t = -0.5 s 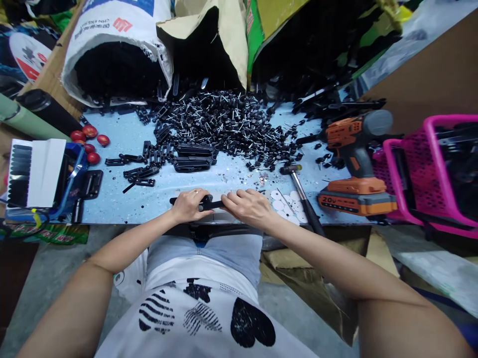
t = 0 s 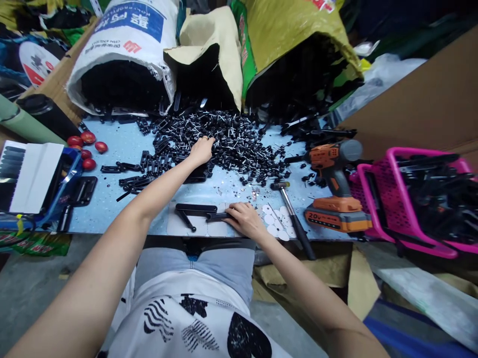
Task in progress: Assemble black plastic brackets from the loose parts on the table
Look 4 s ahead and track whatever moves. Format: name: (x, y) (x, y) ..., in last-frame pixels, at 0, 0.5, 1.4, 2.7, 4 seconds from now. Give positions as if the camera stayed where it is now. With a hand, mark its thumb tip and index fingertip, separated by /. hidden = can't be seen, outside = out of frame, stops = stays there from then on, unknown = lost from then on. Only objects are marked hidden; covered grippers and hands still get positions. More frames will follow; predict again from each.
black plastic forked bracket arm: (226, 216) (230, 217) (221, 217) (225, 214) (234, 222)
left hand: (208, 148)/(214, 143) (210, 146)/(212, 146) (175, 203)/(175, 205) (210, 220)/(207, 207) (189, 220)/(186, 223)
right hand: (225, 218)/(226, 212) (243, 179)/(243, 177) (217, 207)/(216, 211) (218, 219)/(213, 206) (180, 213)/(175, 202)

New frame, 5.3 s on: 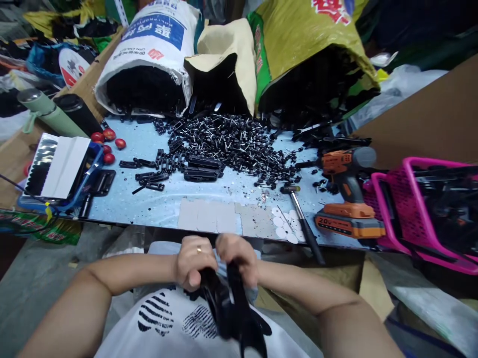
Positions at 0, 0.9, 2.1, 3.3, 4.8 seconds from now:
black plastic bracket cover with hinged link: (214, 295) (197, 182) stops
black plastic forked bracket arm: (239, 298) (201, 179) stops
black plastic bracket cover: hidden (219, 118) (224, 214) (228, 200) (232, 199)
short black plastic link: hidden hidden (180, 152) (213, 202) (215, 202)
left hand: (193, 286)/(220, 273) (204, 184)/(202, 164) (184, 155)/(184, 146) (213, 206)/(219, 194) (212, 213)/(211, 199)
right hand: (245, 282)/(215, 267) (217, 121)/(219, 111) (229, 222)/(227, 207) (221, 207)/(218, 188) (222, 206)/(225, 181)

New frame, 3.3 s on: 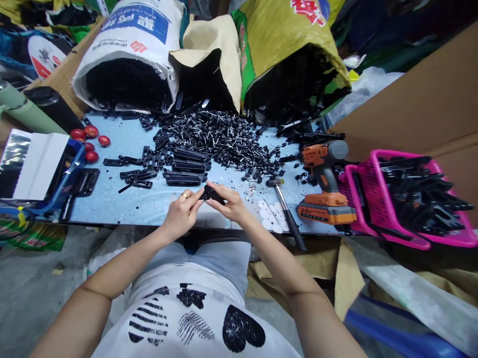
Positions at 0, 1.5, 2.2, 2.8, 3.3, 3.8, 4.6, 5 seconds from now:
black plastic bracket cover: (215, 195) (220, 195) (265, 218) (220, 236) (471, 176) (326, 192) (212, 200) (205, 201)
short black plastic link: (200, 198) (202, 197) (166, 205) (217, 233) hidden hidden hidden hidden
short black plastic link: hidden hidden hidden hidden hidden hidden (167, 170) (185, 192)
left hand: (201, 201)/(206, 189) (199, 209)/(199, 195) (167, 221)/(169, 218) (214, 238)/(217, 235) (213, 231)/(221, 214) (192, 205)/(194, 192) (168, 168)/(172, 164) (186, 195)/(189, 185)
right hand: (208, 202)/(205, 183) (209, 201)/(212, 176) (251, 228)/(242, 214) (222, 248)/(228, 239) outside/(428, 168) (278, 206)/(270, 185) (204, 186)/(203, 178) (193, 194)/(189, 181)

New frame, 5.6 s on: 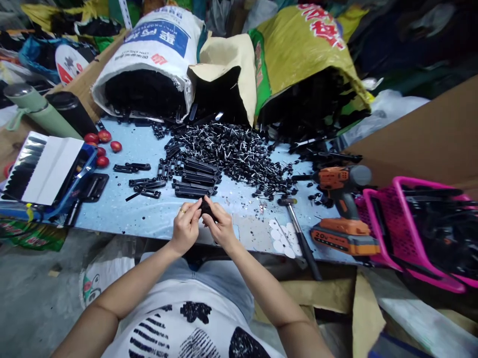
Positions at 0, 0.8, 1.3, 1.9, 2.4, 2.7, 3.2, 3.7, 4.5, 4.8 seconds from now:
black plastic bracket cover: (208, 210) (207, 223) (202, 218) (201, 215) (201, 215) (201, 215) (201, 215) (201, 215) (206, 217) (205, 219)
short black plastic link: (201, 209) (202, 220) (199, 219) (182, 223) (187, 228) (188, 227) (187, 228) (186, 229) hidden hidden
black plastic forked bracket arm: hidden hidden hidden hidden hidden hidden hidden (267, 130) (247, 224) (253, 229)
left hand: (197, 212)/(202, 200) (198, 217)/(200, 207) (198, 222)/(205, 209) (182, 214)/(177, 205) (183, 225)/(181, 213) (184, 225)/(184, 213) unknown
right hand: (204, 216)/(204, 197) (218, 221)/(216, 195) (206, 230)/(204, 203) unknown

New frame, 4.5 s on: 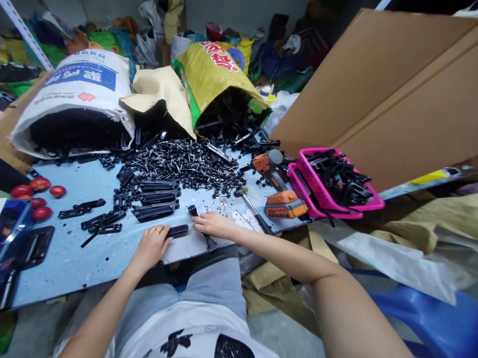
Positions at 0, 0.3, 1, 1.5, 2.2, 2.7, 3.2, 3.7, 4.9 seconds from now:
black plastic bracket cover: (173, 232) (173, 234) (170, 236) (161, 242) (182, 235) stops
black plastic forked bracket arm: (202, 226) (207, 228) (205, 223) (195, 241) (202, 238) (204, 241) (204, 241) (204, 241) (214, 240)
left hand: (169, 237)/(170, 227) (170, 236)/(173, 227) (171, 240)/(173, 229) (186, 249)/(179, 231) (190, 203)/(191, 200) (176, 198)/(181, 198) (148, 236)/(156, 238) (150, 233)/(158, 235) (172, 251)/(167, 257)
right hand: (198, 228)/(195, 226) (210, 225)/(201, 220) (208, 231)/(209, 225) (193, 244)/(197, 238) (205, 242)/(207, 235) (215, 199)/(212, 197) (196, 227)/(197, 224) (197, 233)/(193, 230) (165, 246)/(156, 236)

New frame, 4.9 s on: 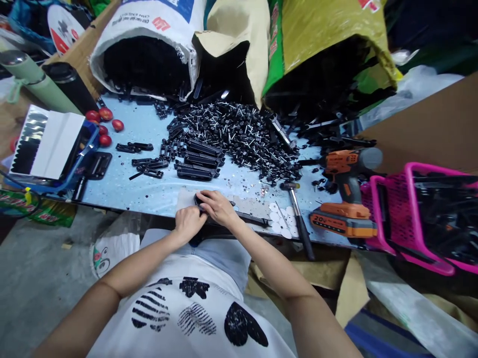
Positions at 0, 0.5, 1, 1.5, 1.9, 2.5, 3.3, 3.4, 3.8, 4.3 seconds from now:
black plastic bracket cover: (213, 202) (224, 205) (213, 204) (200, 232) (214, 299) (196, 182) (194, 186) stops
black plastic forked bracket arm: (250, 219) (244, 219) (238, 215) (229, 241) (233, 299) (200, 177) (197, 182) stops
black plastic bracket cover: hidden hidden hidden hidden hidden hidden hidden (244, 92) (228, 197) (222, 207)
short black plastic link: hidden hidden hidden hidden hidden hidden (174, 132) (176, 126) (201, 203) (207, 205)
left hand: (203, 211)/(196, 214) (215, 206)/(217, 201) (221, 207)/(214, 202) (207, 223)/(195, 218) (198, 327)/(225, 279) (206, 188)/(209, 174) (175, 133)/(173, 131) (175, 130)/(173, 128) (195, 200)/(199, 194) (208, 206)/(208, 196)
right hand: (201, 205)/(194, 193) (226, 221)/(232, 207) (238, 221)/(249, 219) (235, 249)/(244, 236) (230, 290)/(203, 256) (224, 121)/(226, 115) unknown

